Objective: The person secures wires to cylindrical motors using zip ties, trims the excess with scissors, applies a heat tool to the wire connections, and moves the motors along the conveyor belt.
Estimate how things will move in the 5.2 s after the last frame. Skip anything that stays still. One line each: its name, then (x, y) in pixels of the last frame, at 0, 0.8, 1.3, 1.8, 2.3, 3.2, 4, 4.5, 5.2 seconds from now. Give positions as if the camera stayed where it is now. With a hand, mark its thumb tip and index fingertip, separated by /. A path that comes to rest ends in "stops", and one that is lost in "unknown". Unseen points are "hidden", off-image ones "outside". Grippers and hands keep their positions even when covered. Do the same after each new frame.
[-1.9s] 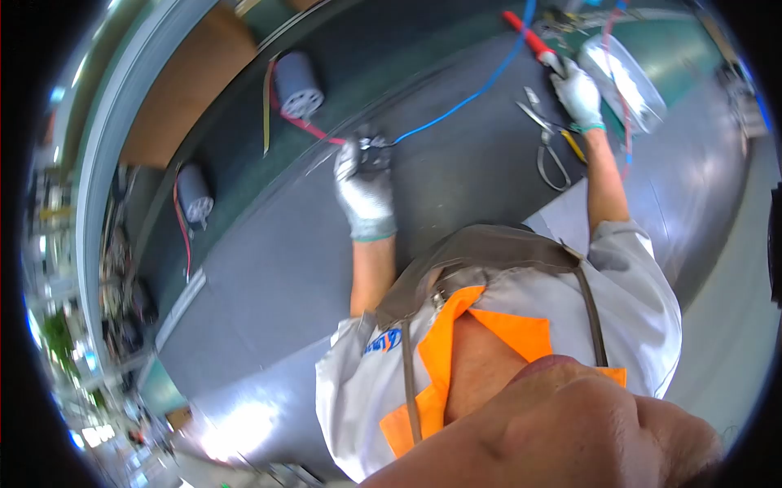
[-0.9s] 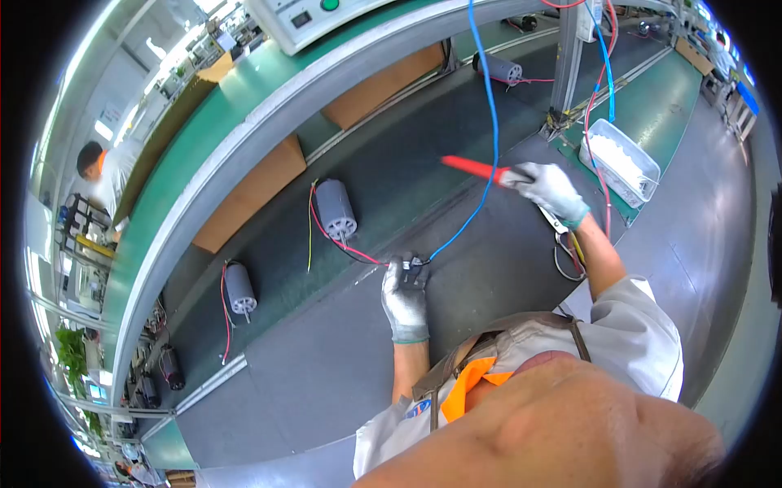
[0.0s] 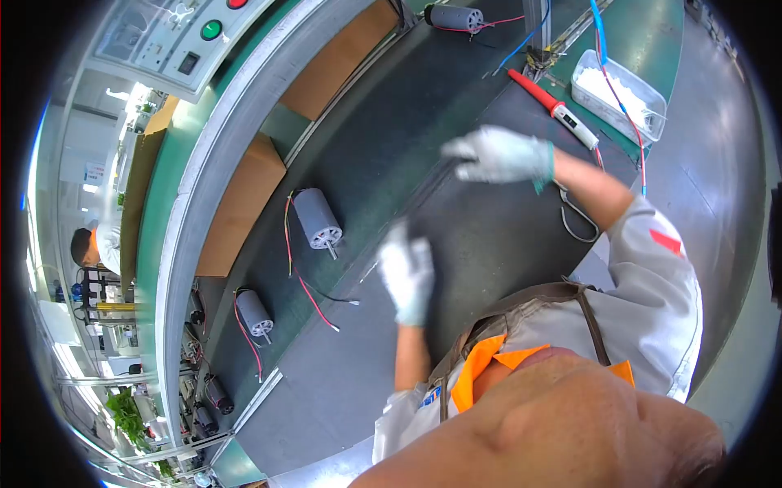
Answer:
gray cylindrical motor with wires: (455, 18) (434, 54) (442, 300) (441, 303) (451, 299) (485, 274) (494, 267) (487, 280) (492, 270)
white zip tie: hidden hidden hidden hidden hidden hidden (518, 212) (481, 262) (472, 220)
left hand: (421, 244)/(402, 222) (474, 187)/(465, 166) (424, 260)/(413, 248) (403, 297)/(388, 279) (410, 274)/(413, 300) (448, 249)/(454, 268) (460, 256)/(457, 277) (453, 254)/(457, 269) (471, 237)/(470, 232)
right hand: (461, 173)/(450, 152) (445, 72)/(449, 50) (463, 260)/(425, 244) (477, 294)/(466, 273) (435, 407)/(425, 395) (612, 75)/(615, 74) (511, 171)/(502, 165) (511, 254)/(499, 253) (483, 219)/(468, 203)

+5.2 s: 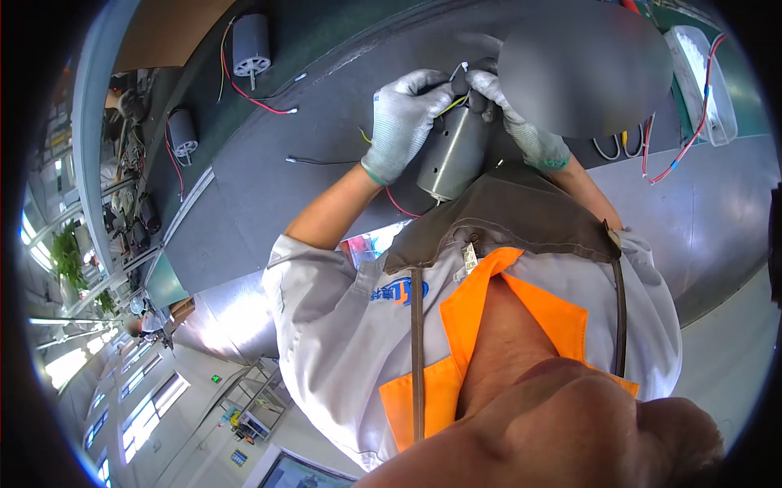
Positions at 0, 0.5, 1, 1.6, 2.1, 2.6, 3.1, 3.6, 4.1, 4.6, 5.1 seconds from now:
gray cylindrical motor with wires: (455, 146) (462, 146) (470, 147) (480, 145) (489, 145) (486, 150) (491, 139) (490, 133) (490, 133) outside outside
yellow-handled scissors: (618, 142) (618, 142) (618, 142) (618, 142) (618, 142) (618, 142) (615, 131) (552, 111) (631, 89) stops
white zip tie: (459, 71) (468, 70) (474, 78) (492, 68) (507, 90) (492, 76) (528, 46) (525, 56) (535, 68) (544, 80) (544, 80)
left hand: (449, 91)/(450, 85) (466, 85)/(465, 78) (476, 83)/(479, 75) (473, 93)/(470, 81) (500, 103)/(497, 93) (486, 118)/(486, 96) (533, 71)/(530, 74) (545, 35)/(548, 38) (402, 173)/(386, 119) outside (451, 47)/(468, 44)
right hand: (476, 75)/(464, 47) (487, 79)/(473, 49) (491, 78)/(472, 54) (518, 52)/(522, 48) (542, 75)/(537, 77) (515, 34)/(511, 26) (631, 168)/(633, 128) (551, 135)/(562, 101) (568, 117)/(570, 117) (465, 30)/(470, 19) (655, 3)/outside

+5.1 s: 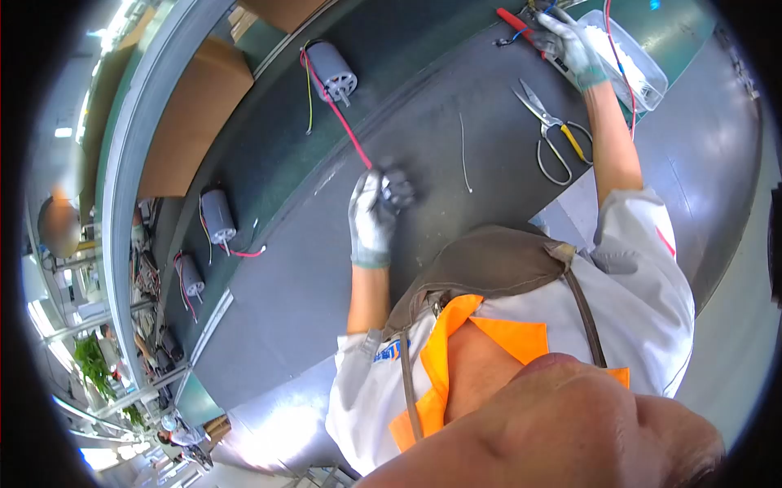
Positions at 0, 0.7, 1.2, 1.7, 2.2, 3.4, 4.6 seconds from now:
blue test lead with black clip: (503, 41) (432, 129) (430, 132) (432, 131) (434, 130) (421, 130) (428, 131)
left hand: (372, 174)/(389, 162) (371, 126)/(386, 116) (379, 128)/(393, 113) (389, 125)/(398, 114) (391, 125)/(403, 115) (383, 121)/(394, 110) (392, 127)/(402, 120)
right hand: (539, 19)/(534, 11) (451, 145)/(431, 133) (454, 135)/(436, 135) (456, 129)/(440, 130) (462, 126)/(445, 127) (520, 81)/(516, 61) (546, 56)/(542, 52)

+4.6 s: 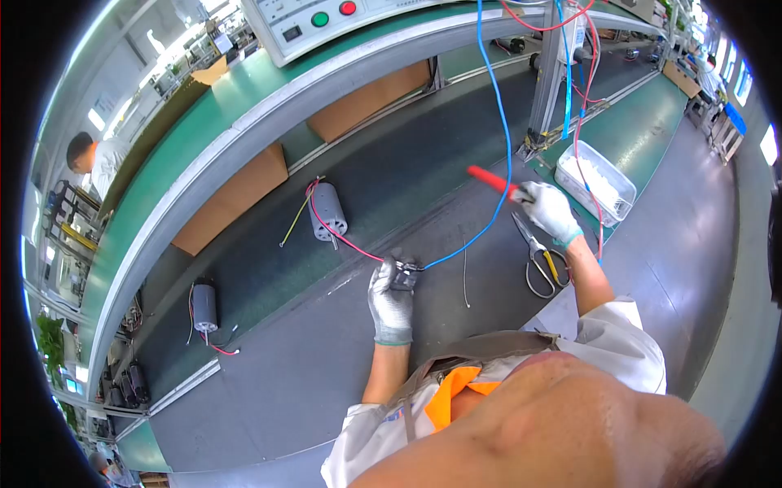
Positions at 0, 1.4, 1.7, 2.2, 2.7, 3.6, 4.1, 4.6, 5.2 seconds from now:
gray cylindrical motor with wires: (326, 211) (326, 211) (326, 211) (317, 220) (327, 217) (320, 224) (316, 230) (307, 233) (298, 236)
red and white probe tool: (511, 190) (541, 181) stops
blue test lead with black clip: (415, 268) (509, 185) stops
left hand: (386, 262)/(395, 256) (285, 223)/(276, 215) (261, 240)/(256, 232) (326, 214)/(301, 203) (319, 197)/(305, 196) (321, 204)/(311, 207) (333, 326)/(338, 314) (370, 365)/(384, 360) (292, 257)/(277, 235)
right hand: (524, 198)/(522, 195) (471, 257)/(462, 255) (352, 265)/(350, 270) (364, 250)/(363, 249) (415, 289)/(405, 289) (392, 318)/(396, 322) (435, 318)/(424, 320) (458, 301)/(445, 297) (518, 277)/(517, 257)

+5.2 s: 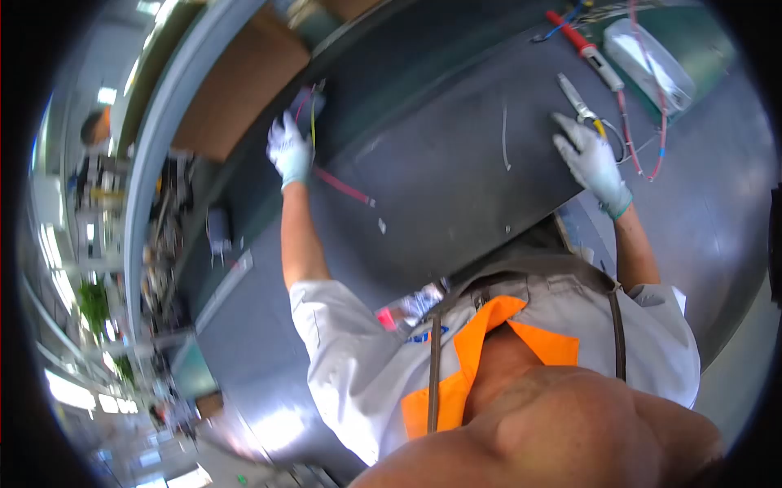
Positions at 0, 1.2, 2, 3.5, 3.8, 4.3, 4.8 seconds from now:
left hand: (303, 135)/(284, 114) (465, 174)/(475, 146) (591, 133)/(598, 108) (509, 61)/(502, 46) (506, 68)/(504, 57) stops
right hand: (556, 141)/(556, 118) (583, 97)/(580, 83) (410, 144)/(392, 132) (520, 56)/(515, 45) stops

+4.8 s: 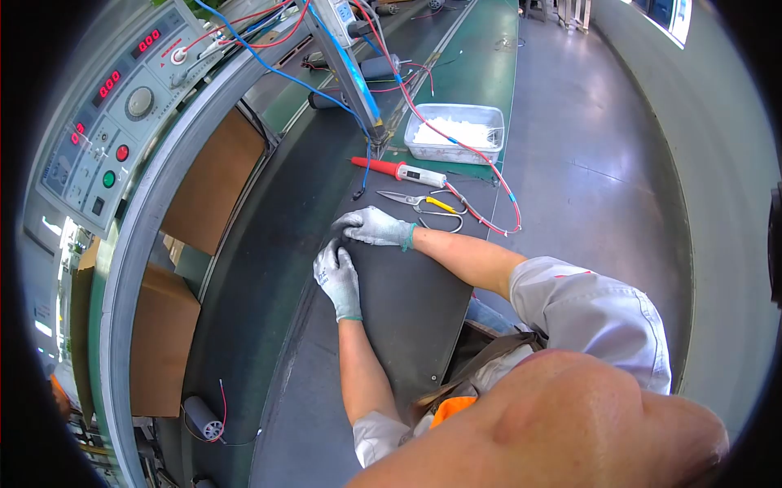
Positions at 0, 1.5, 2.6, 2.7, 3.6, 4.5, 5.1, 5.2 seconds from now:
right hand: (345, 233)/(335, 227) (346, 234)/(334, 228) (347, 237)/(335, 231) (347, 237)/(336, 231) (346, 238)/(336, 233) (333, 202)/(325, 201) (313, 142)/(311, 122) (313, 121)/(320, 113)

